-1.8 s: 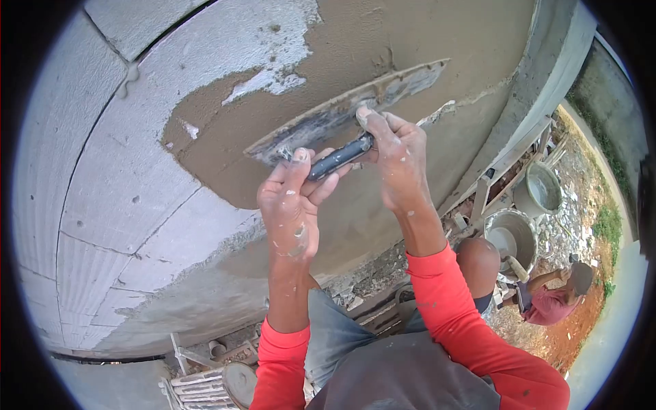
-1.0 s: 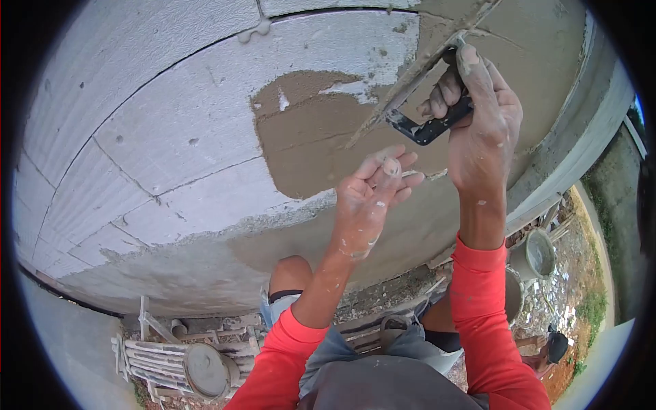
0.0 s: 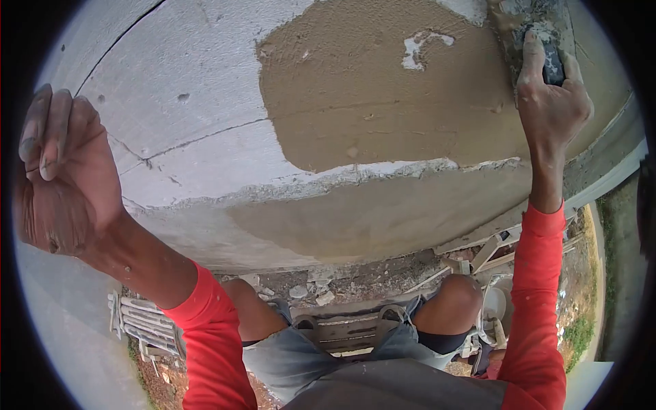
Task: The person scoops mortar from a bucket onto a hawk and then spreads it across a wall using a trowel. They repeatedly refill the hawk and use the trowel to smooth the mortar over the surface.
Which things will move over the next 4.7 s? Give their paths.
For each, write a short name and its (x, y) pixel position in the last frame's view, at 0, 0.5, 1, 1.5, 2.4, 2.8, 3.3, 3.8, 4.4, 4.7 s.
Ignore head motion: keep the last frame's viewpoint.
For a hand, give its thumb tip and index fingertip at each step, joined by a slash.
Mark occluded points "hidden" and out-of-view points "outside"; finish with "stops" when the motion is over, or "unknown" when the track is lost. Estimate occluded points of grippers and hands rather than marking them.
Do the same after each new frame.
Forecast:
rectangular steel plastering trowel with black handle: (533, 36) (353, 130) (416, 39) (367, 138) (520, 220) (444, 255) (420, 254) (420, 262) (419, 260) (428, 263)
small pointed trowel with wooden handle: (498, 330) (498, 330) (498, 330) (498, 330) (498, 330) (498, 330) (498, 330) (494, 321) (504, 311) (502, 321)
right hand: (513, 47)/(528, 52) (366, 144)/(380, 141) (443, 57)/(460, 63) (385, 153)/(401, 151) (517, 225)/(510, 227) (439, 259)/(434, 258) (482, 282)/(478, 285) (498, 324)/(502, 321) (502, 321)/(504, 318) (502, 327)/(504, 325)

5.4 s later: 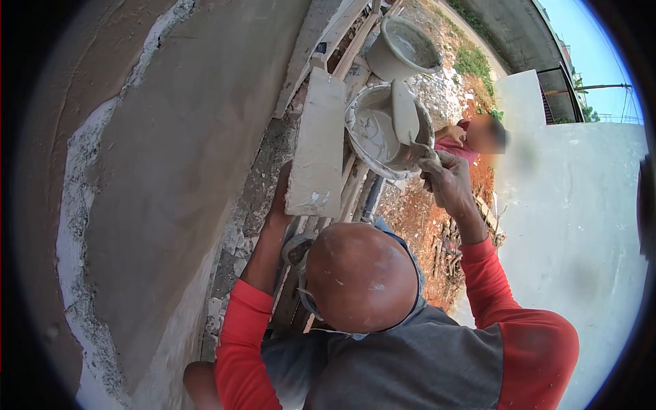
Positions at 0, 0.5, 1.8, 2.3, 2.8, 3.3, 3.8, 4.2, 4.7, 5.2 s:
rectangular steel plastering trowel with black handle: (318, 143) (314, 138) (284, 127) (282, 145) (196, 206) (134, 375) hidden hidden hidden hidden
small pointed trowel with wooden handle: (415, 135) (351, 157) (346, 135) (405, 140) (402, 158) stops
left hand: (297, 168)/(312, 161) (309, 166)/(315, 152) (270, 149)/(278, 134) (265, 162)/(270, 143) (138, 247)/(145, 192) outside/(141, 403) unknown
right hand: (422, 160)/(421, 167) (375, 166)/(358, 187) (341, 170)/(343, 159) (414, 161)/(413, 154) (270, 209)/(223, 176) (166, 354)/(131, 335) unknown

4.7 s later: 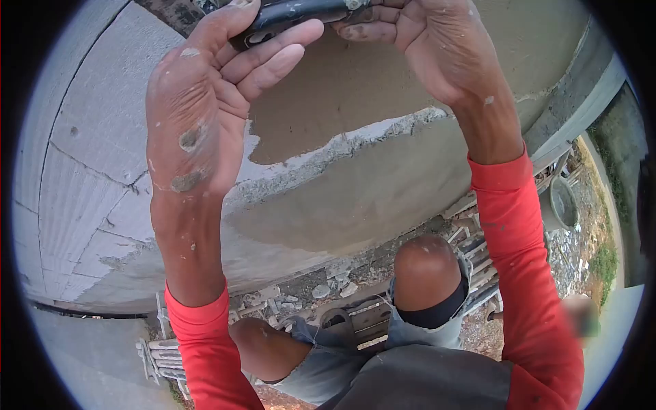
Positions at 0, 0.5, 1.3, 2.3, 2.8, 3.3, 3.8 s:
rectangular steel plastering trowel with black handle: (302, 10) (414, 30) outside (323, 83) outside (329, 56) (524, 26)
left hand: (232, 33)/(273, 27) (393, 48)/(402, 53) outside (68, 199)/(78, 164) (69, 186)/(73, 158) (77, 186)/(76, 167) (97, 193)/(101, 187)
right hand: outside (450, 33)/(431, 41) unknown

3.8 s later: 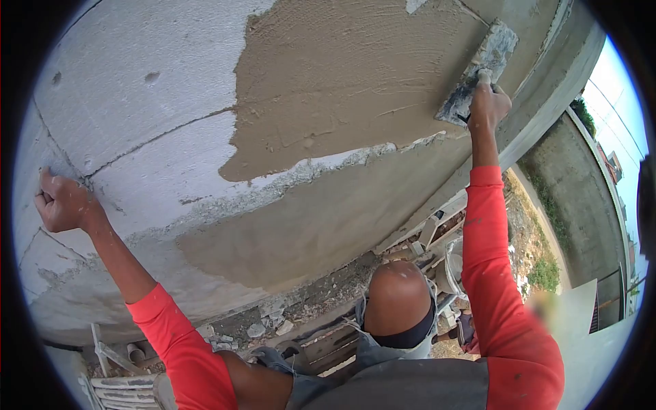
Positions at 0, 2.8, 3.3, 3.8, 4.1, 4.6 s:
rectangular steel plastering trowel with black handle: (478, 75) hidden hidden (323, 269) (317, 263) (312, 269)

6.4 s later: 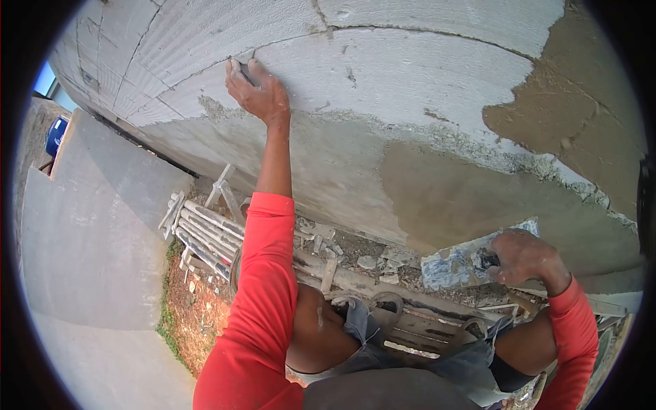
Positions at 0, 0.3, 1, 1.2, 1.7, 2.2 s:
rectangular steel plastering trowel with black handle: (478, 256) (476, 256) (502, 261) (530, 269) (547, 289) hidden
left hand: (256, 62)/(237, 62) (231, 74)/(222, 67) (328, 29)/(341, 33) (521, 266)/(520, 231) (567, 330)/(554, 324) unknown
right hand: (497, 272)/(501, 257) (494, 271)/(498, 257) (512, 282)/(517, 271) (530, 289)/(533, 279) (527, 300)/(528, 294) unknown

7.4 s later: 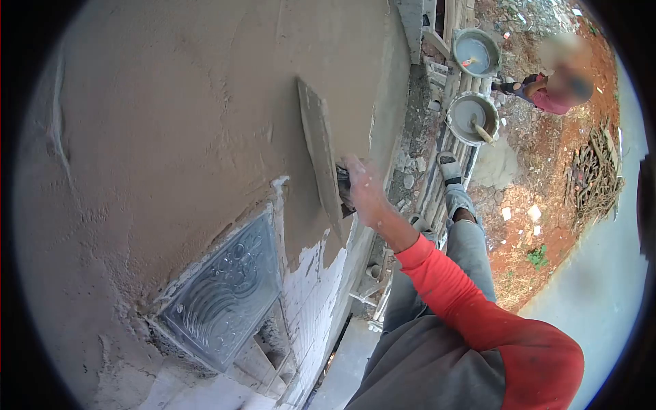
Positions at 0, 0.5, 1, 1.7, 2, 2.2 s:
rectangular steel plastering trowel with black handle: hidden hidden (277, 124) (371, 79) (301, 19) (196, 155)

